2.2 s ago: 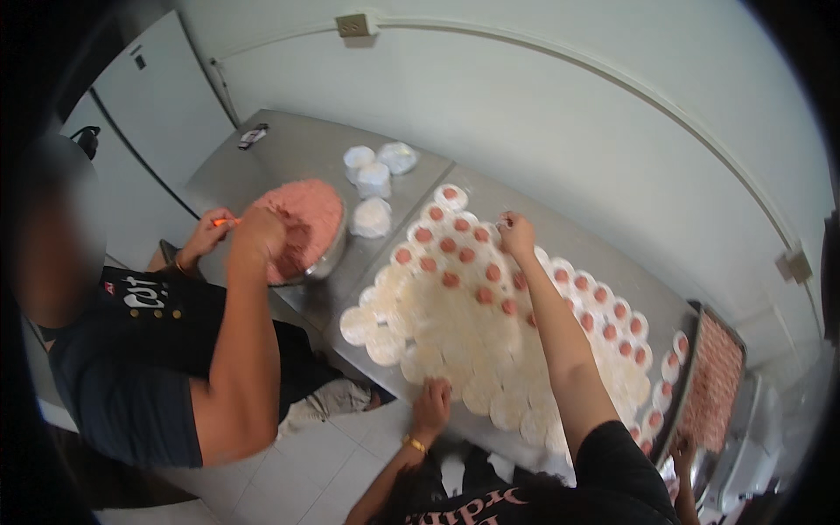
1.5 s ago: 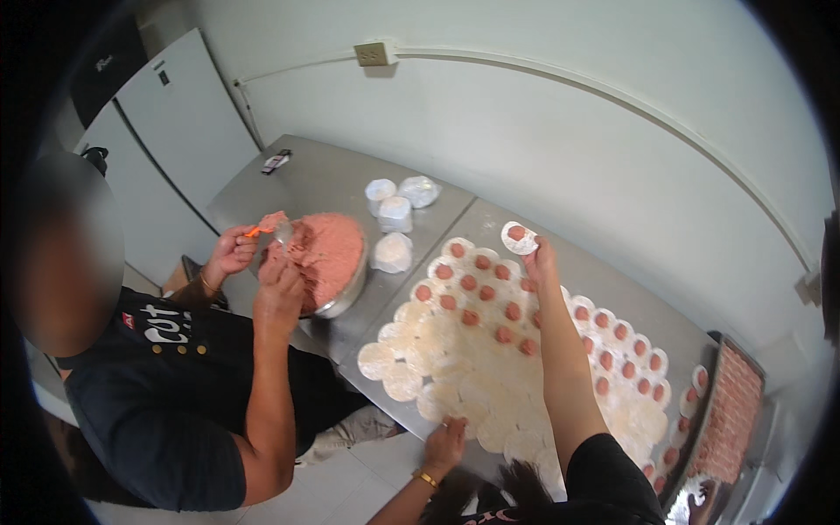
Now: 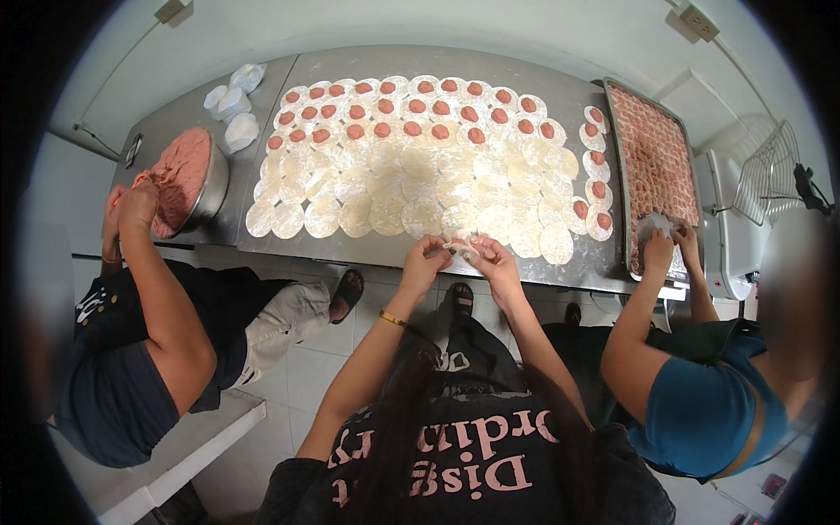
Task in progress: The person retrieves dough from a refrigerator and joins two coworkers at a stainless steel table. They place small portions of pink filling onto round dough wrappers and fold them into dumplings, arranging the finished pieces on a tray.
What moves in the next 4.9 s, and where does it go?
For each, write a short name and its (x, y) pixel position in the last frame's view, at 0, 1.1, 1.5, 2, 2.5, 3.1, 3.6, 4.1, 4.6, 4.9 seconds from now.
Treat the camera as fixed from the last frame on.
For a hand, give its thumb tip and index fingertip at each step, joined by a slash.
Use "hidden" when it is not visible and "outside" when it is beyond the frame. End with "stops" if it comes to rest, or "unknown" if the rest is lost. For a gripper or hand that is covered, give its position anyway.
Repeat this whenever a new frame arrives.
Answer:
round dumpling wrapper with pink filling: (459, 248) (478, 262) (477, 260) (480, 263) (483, 259) (484, 255) (482, 259) (565, 250) hidden hidden
left hand: (449, 253)/(446, 244) (477, 274)/(471, 260) (475, 271)/(467, 257) (475, 274)/(467, 261) (478, 268)/(472, 254) (483, 263)/(476, 250) (474, 268)/(472, 252) (460, 265)/(458, 249) (375, 235)/(363, 225) (373, 234)/(366, 234)
right hand: (472, 252)/(473, 242) (490, 265)/(484, 251) (489, 266)/(482, 249) (492, 271)/(484, 252) (494, 268)/(485, 247) (493, 266)/(486, 249) (491, 271)/(483, 250) (558, 257)/(564, 239) (580, 178)/(587, 163) (377, 67)/(375, 61)

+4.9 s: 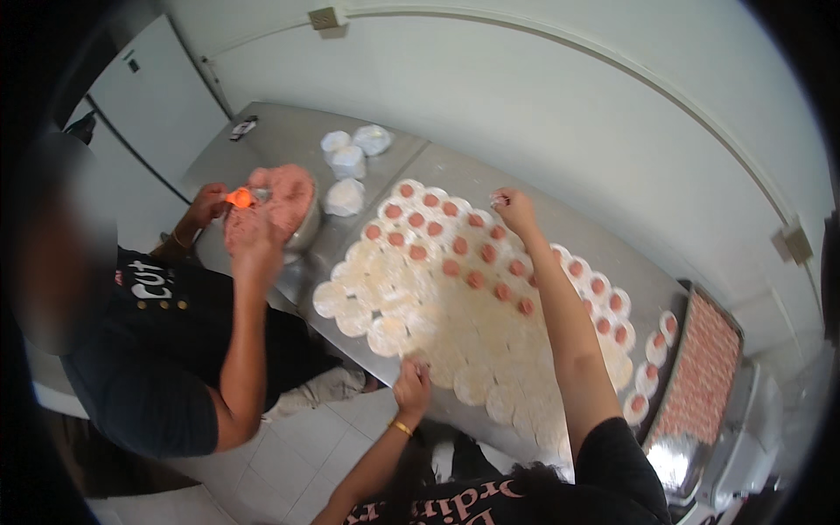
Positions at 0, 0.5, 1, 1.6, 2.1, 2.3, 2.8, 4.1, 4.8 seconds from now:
round dumpling wrapper with pink filling: (430, 199) (443, 189) (616, 289) (512, 443) (509, 432) (509, 432) (514, 434) stops
left hand: (424, 366)/(419, 362) (416, 371)/(409, 364) (438, 384)/(434, 377) (496, 435)/(503, 425) (495, 428)/(503, 419) (498, 430)/(505, 420) (499, 439)/(504, 427) (508, 445)/(509, 432) (508, 441)/(511, 430)
right hand: (498, 203)/(498, 194) (452, 186)/(451, 184) (630, 300)/(626, 288) (526, 444)/(525, 435) (513, 440)/(524, 426) (508, 437)/(518, 425) (514, 440)/(524, 428) (517, 444)/(521, 430) (521, 447)/(523, 431)

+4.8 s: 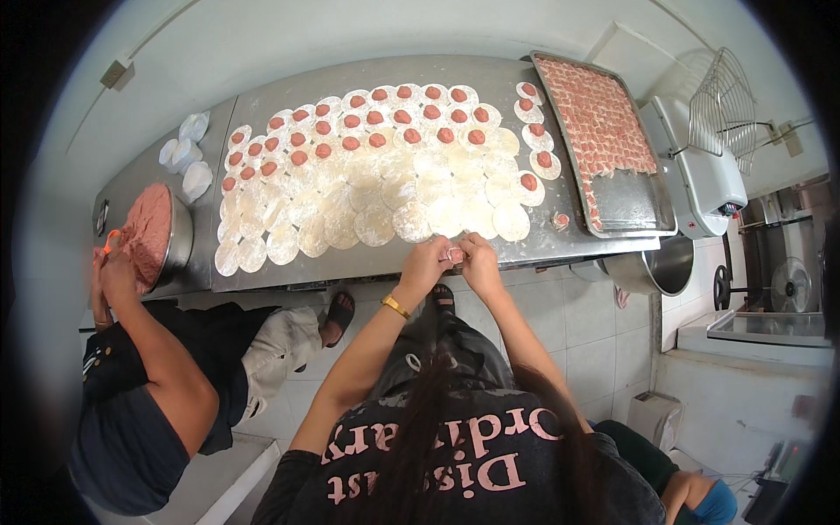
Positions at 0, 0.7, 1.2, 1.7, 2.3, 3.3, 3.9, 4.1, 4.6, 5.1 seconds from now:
round dumpling wrapper with pink filling: (455, 255) (461, 248) (451, 256) (528, 243) (570, 247) (552, 239) (552, 231) stops
round dumpling wrapper with pink filling: (238, 138) (238, 138) (238, 138) (238, 138) (241, 141) (230, 125) (455, 241) (455, 243) (457, 238) (467, 249)
left hand: (451, 262)/(445, 250) (457, 256)/(450, 245) (458, 264)/(456, 248) (450, 244)/(445, 239) (224, 156)/(224, 157) (219, 130)/(224, 125) (439, 241)/(443, 234) (440, 244)/(443, 232) (448, 247)/(443, 243) (453, 261)/(451, 251)
right hand: (467, 260)/(456, 243) (474, 251)/(463, 230) (468, 259)/(462, 251) (530, 245)/(529, 228) (570, 250)/(579, 225) (544, 240)/(548, 214) (468, 237)/(465, 231) (470, 244)/(466, 234) (473, 248)/(472, 236) (472, 260)/(472, 247)

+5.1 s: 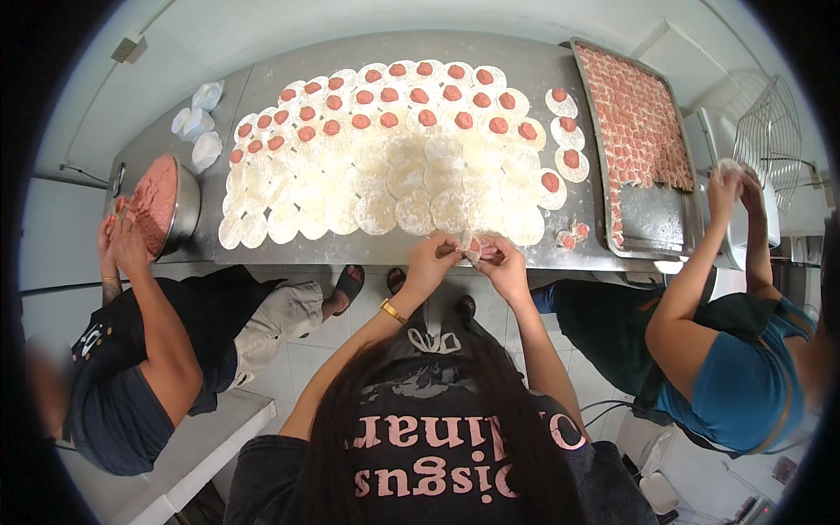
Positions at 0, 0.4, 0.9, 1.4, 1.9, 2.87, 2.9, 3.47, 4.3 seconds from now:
round dumpling wrapper with pink filling: (472, 247) (476, 252) (479, 252) (479, 250) (479, 250) (484, 245) (483, 238) (521, 243) (583, 196)
round dumpling wrapper with pink filling: (289, 94) (289, 94) (289, 94) (289, 94) (289, 94) (289, 94) (289, 94) (289, 94) (375, 152)
left hand: (457, 257)/(456, 246) (467, 263)/(466, 246) (471, 266)/(464, 248) (472, 261)/(466, 245) (470, 257)/(468, 243) (381, 183)/(376, 175) (353, 160)/(348, 154) (285, 112)/(282, 112) (348, 147)/(367, 140)
right hand: (478, 258)/(479, 244) (488, 255)/(485, 240) (493, 258)/(487, 240) (490, 260)/(484, 241) (490, 258)/(486, 236) (488, 261)/(476, 242) (488, 260)/(477, 243) (528, 258)/(529, 245) (506, 197)/(507, 181)

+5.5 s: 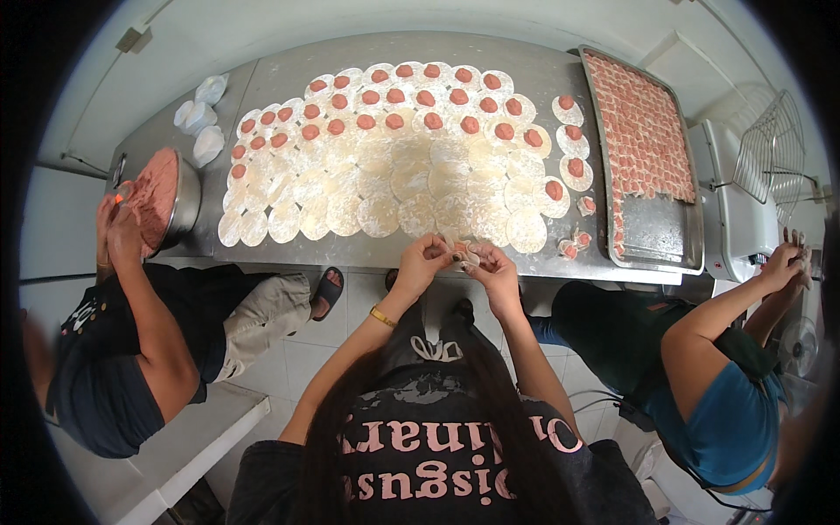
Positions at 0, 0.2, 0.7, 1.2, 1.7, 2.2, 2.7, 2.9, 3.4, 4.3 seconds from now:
round dumpling wrapper with pink filling: (463, 252) (462, 250) (472, 256) (481, 263) (484, 258) (486, 260) (485, 257) (484, 258) (483, 257) (570, 280)
left hand: (453, 256)/(447, 252) (453, 259)/(447, 252) (466, 271)/(459, 256) (475, 277)/(474, 256) (477, 272)/(473, 254) (480, 272)/(475, 254) (480, 265)/(475, 250) (481, 264)/(475, 249) (482, 268)/(477, 251) (303, 101)/(297, 102)
right hand: (470, 262)/(472, 250) (473, 262)/(476, 246) (482, 267)/(480, 244) (492, 270)/(488, 253) (496, 269)/(490, 252) (495, 271)/(490, 250) (494, 266)/(491, 243) (493, 270)/(490, 246) (492, 269)/(487, 242) (567, 285)/(576, 275)

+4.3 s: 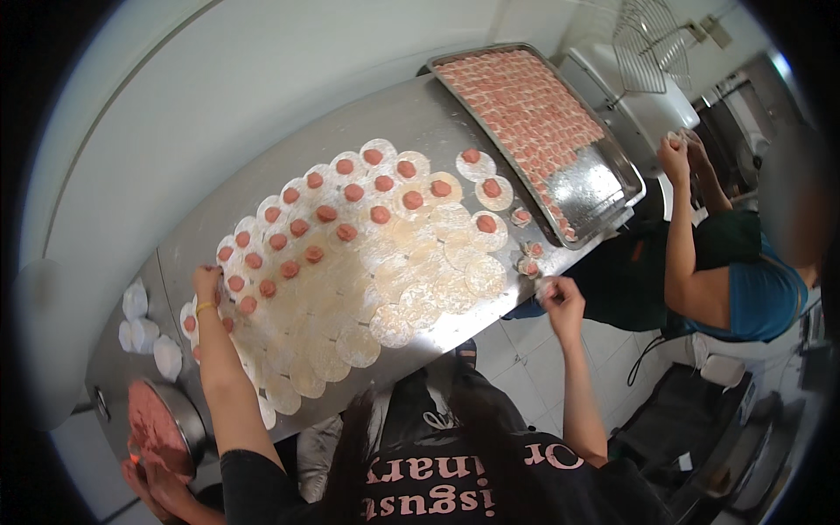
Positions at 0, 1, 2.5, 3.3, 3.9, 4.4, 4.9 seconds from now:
round dumpling wrapper with pink filling: (543, 287) (546, 257) stops
round dumpling wrapper with pink filling: (224, 253) (395, 313) (452, 323) (463, 325) (468, 321) stops
left hand: (219, 266)/(214, 269) (379, 313)/(393, 301) (450, 338)/(442, 329) (466, 334)/(453, 322) (469, 332)/(455, 321) stops
right hand: (544, 293)/(546, 280) (526, 280)/(529, 260) (472, 327)/(464, 315) (474, 324)/(464, 316) (476, 324)/(468, 313) stops

